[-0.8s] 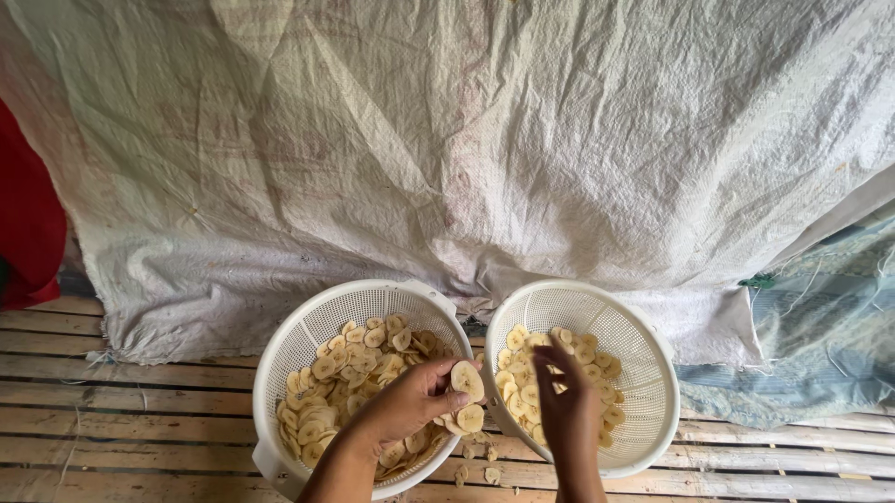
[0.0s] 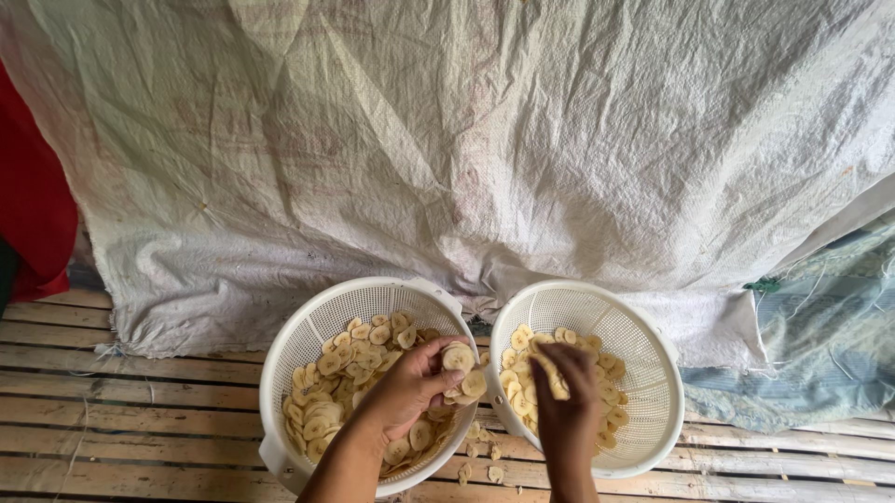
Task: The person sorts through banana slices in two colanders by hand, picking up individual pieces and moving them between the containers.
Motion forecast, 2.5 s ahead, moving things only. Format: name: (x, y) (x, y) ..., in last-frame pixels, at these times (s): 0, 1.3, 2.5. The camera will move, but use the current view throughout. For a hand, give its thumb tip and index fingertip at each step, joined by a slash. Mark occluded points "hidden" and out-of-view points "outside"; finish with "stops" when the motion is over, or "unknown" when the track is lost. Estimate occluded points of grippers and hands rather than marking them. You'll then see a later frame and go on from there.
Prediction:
left hand: (462, 373)/(469, 344) (461, 384)/(463, 351) (450, 359)/(466, 358)
right hand: (527, 362)/(535, 340) (473, 387)/(467, 360) (463, 388)/(472, 361)

